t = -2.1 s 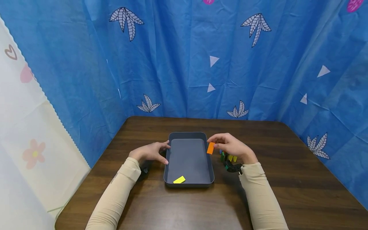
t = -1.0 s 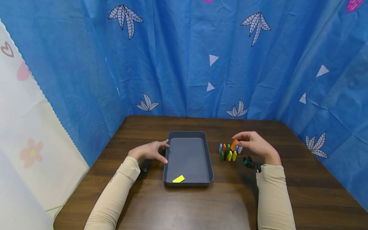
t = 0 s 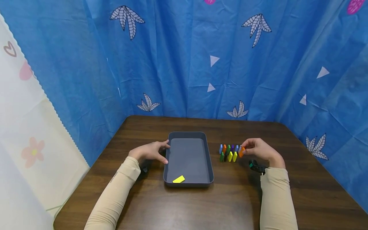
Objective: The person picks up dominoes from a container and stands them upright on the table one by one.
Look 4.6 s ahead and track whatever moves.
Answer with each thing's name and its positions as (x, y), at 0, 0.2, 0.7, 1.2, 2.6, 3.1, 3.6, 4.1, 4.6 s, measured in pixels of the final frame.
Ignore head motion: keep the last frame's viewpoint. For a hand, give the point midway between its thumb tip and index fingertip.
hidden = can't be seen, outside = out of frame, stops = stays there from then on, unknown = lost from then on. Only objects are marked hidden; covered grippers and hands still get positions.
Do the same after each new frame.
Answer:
right hand: (244, 152) (243, 152) (242, 154) (241, 155) (240, 157) (244, 151) (221, 146) (191, 160) (182, 169)

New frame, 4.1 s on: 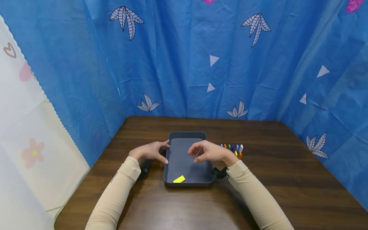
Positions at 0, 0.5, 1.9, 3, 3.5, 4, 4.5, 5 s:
yellow domino: (179, 180) (179, 180) (179, 180) (179, 179) (176, 177) (180, 173) (181, 167) (186, 160)
right hand: (191, 159) (182, 169) (181, 182) (182, 180) (180, 178) (181, 172) (183, 166) (189, 160)

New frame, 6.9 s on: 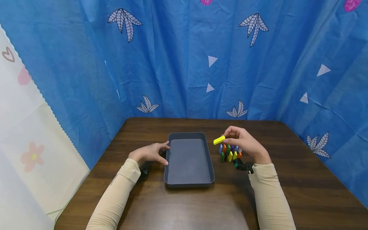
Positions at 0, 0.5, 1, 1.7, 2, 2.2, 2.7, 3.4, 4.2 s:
yellow domino: (219, 140) (228, 139) (237, 142) (245, 145) (248, 147) (247, 149) (245, 153) (244, 155) hidden
right hand: (225, 140) (235, 139) (243, 141) (249, 144) (251, 146) (251, 148) (248, 152) (246, 154) unknown

